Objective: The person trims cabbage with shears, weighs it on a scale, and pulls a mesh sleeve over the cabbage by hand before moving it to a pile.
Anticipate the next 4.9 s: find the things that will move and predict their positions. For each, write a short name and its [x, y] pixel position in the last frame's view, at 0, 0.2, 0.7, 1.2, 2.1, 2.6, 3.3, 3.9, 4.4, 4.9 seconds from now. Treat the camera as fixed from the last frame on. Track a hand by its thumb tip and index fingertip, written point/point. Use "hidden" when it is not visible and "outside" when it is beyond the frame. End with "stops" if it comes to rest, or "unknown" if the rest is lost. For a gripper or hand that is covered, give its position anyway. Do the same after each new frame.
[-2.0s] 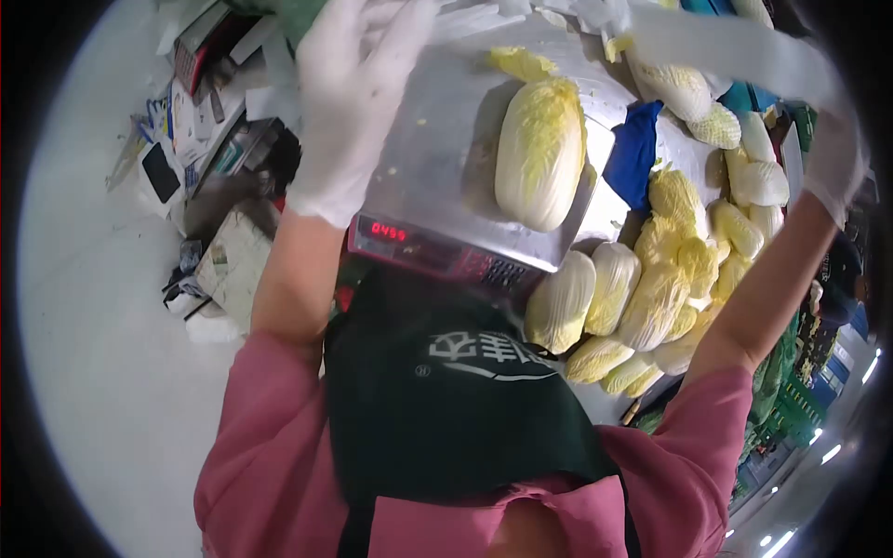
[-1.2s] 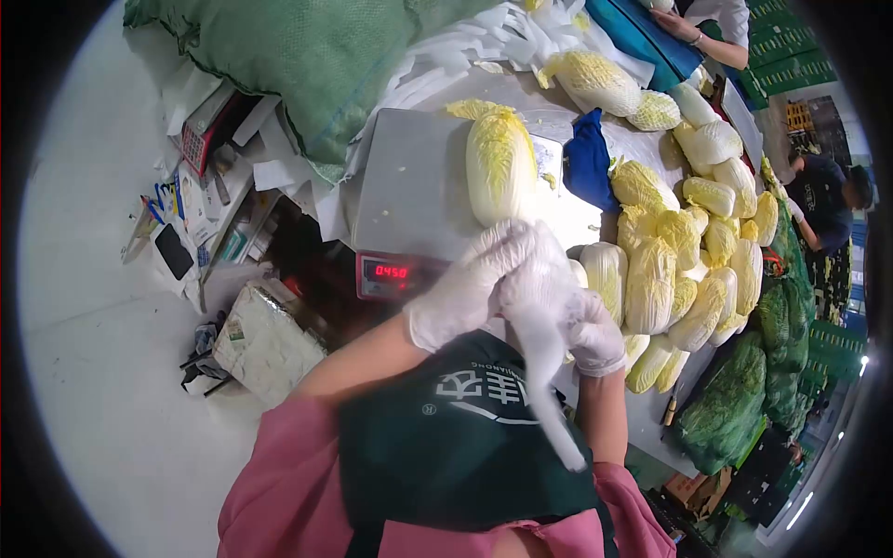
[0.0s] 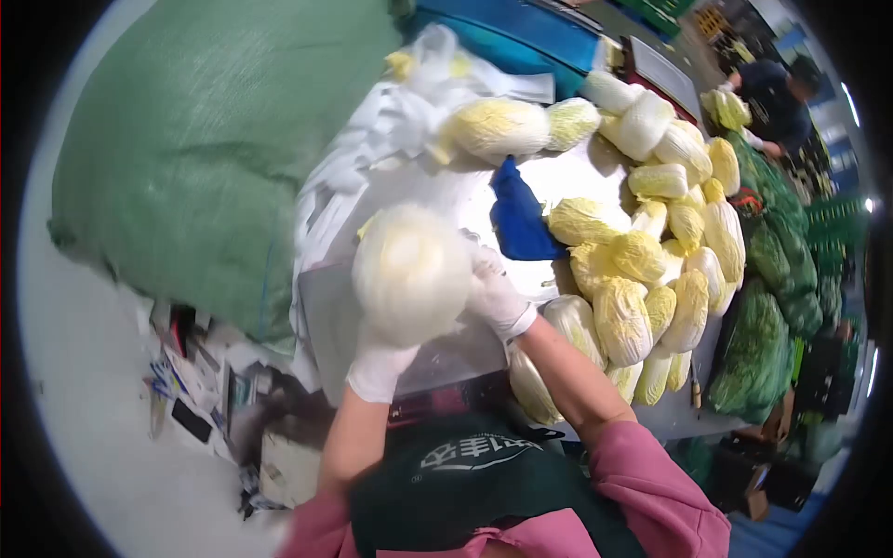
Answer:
napa cabbage: [412, 273] [461, 354] [538, 49] [547, 35] [559, 18] stops
white foam mesh sleeve: [412, 273] [448, 349] [524, 51] [538, 37] [559, 18] stops
napa cabbage: [587, 222] [587, 222] [587, 222] [587, 222] [436, 300] [431, 302] [420, 300] [420, 300] [420, 300] [431, 312]
white foam mesh sleeve: hidden hidden hidden hidden [398, 138] [387, 133] [520, 403] [526, 459] [457, 382] [431, 311]
left hand: [389, 282]/[413, 266] [410, 268]/[444, 256] [477, 181]/[441, 153] [446, 212]/[436, 199] [463, 335]/[381, 274] [391, 334]/[340, 291] [509, 377]/[511, 321] [469, 392]/[476, 390] [401, 366]/[392, 350] [357, 299]/[376, 288]
right hand: [439, 275]/[424, 252] [454, 251]/[456, 184] [570, 73]/[574, 54] [600, 108]/[589, 78] [408, 163]/[415, 154] [448, 96]/[450, 87] [514, 346]/[514, 323] [519, 390]/[509, 383] [494, 334]/[492, 311] [437, 299]/[426, 280]

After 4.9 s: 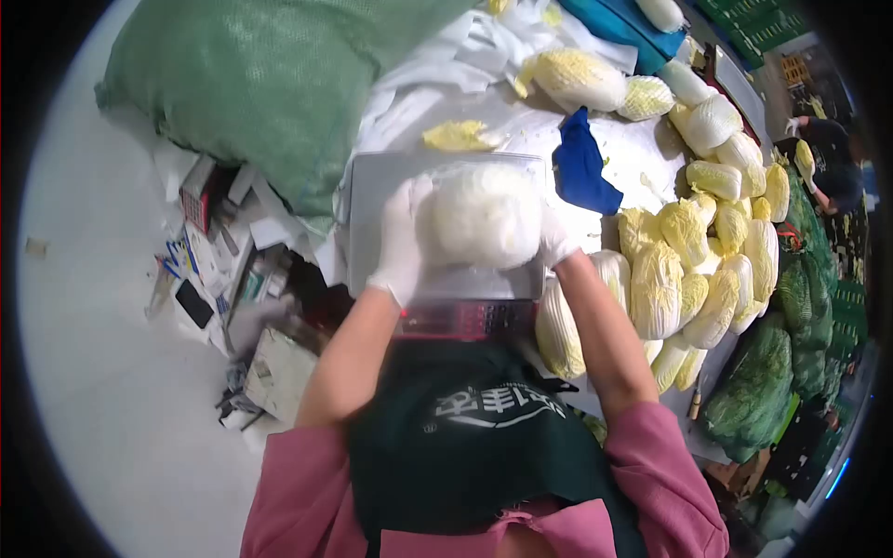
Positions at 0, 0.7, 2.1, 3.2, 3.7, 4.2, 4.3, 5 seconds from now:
napa cabbage: [484, 216] [460, 229] [629, 54] stops
white foam mesh sleeve: [484, 216] [449, 230] [629, 54] stops
napa cabbage: [684, 230] [684, 230] [701, 181] [484, 224] stops
white foam mesh sleeve: hidden hidden hidden hidden [440, 24] [495, 315] [503, 378] [533, 404]
loose yellow cabbage leaf: [462, 137] [462, 137] [462, 137] hidden [679, 482] hidden hidden hidden
left hand: [416, 181]/[437, 177] [438, 222]/[451, 192] [572, 202]/[564, 167] unknown
right hand: [495, 201]/[487, 184] [540, 194]/[539, 180] [714, 164]/[703, 152] unknown

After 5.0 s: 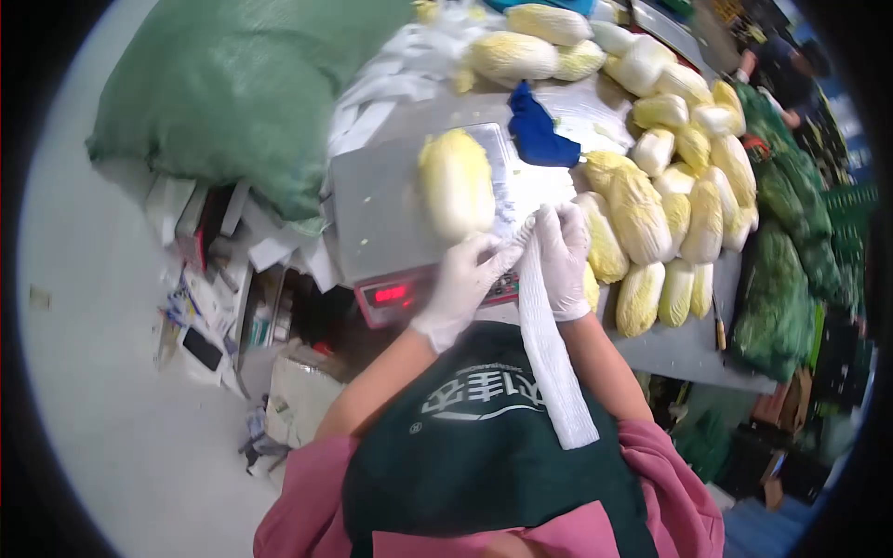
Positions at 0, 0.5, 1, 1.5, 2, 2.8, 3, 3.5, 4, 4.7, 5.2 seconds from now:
napa cabbage: [458, 184] [458, 184] [444, 202] [417, 215] [459, 193] [459, 193] [459, 193] [459, 193] [460, 186] [316, 205] [312, 214]
white foam mesh sleeve: [547, 335] [468, 284] [445, 202] [418, 215] [459, 193] [459, 193] [459, 193] [459, 193] [460, 186] [318, 212] [315, 224]
napa cabbage: [684, 85] [684, 85] [684, 85] [684, 85] [684, 85] [684, 85] [684, 85] [692, 96] [533, 139] [477, 164] [478, 163]
left hand: [512, 250]/[514, 246] [445, 259]/[439, 261] [410, 178]/[433, 181] [413, 213]/[431, 202] [437, 255]/[430, 242] [427, 223]/[427, 217] [434, 224]/[433, 220] [443, 216]/[446, 216] [452, 216]/[419, 189] [291, 201]/[291, 168] [265, 203]/[277, 157]
right hand: [539, 212]/[533, 211] [522, 267]/[515, 253] [491, 181]/[471, 178] [466, 197]/[457, 201] [604, 170]/[603, 158] [696, 132]/[709, 126] [710, 123]/[710, 101] [710, 83]/[702, 81] [546, 112]/[526, 103] [493, 139]/[497, 116] [533, 119]/[542, 101]

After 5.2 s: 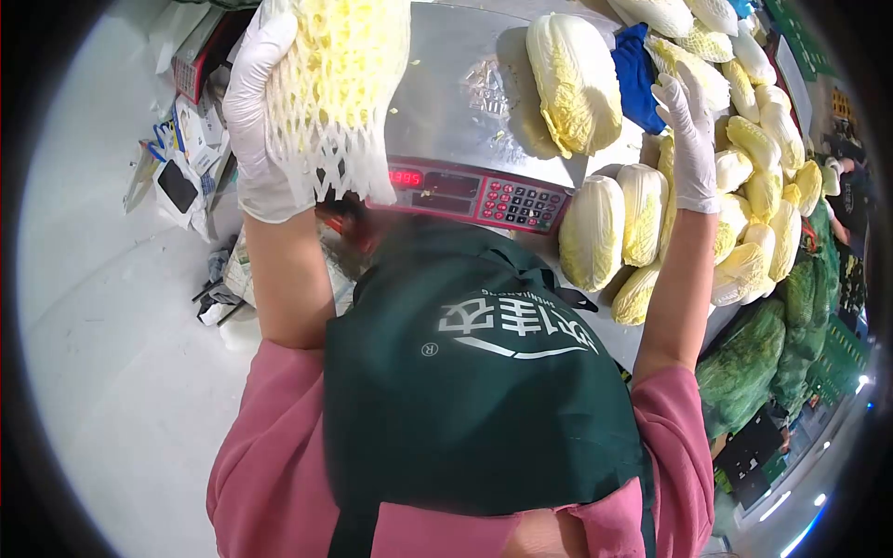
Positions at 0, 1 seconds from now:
napa cabbage: [339, 70] [471, 60]
white foam mesh sleeve: [339, 84] [466, 66]
napa cabbage: [573, 84] [591, 62]
left hand: [269, 43]/outside [454, 48]/outside
right hand: [670, 84]/[676, 66] [575, 102]/[621, 41]

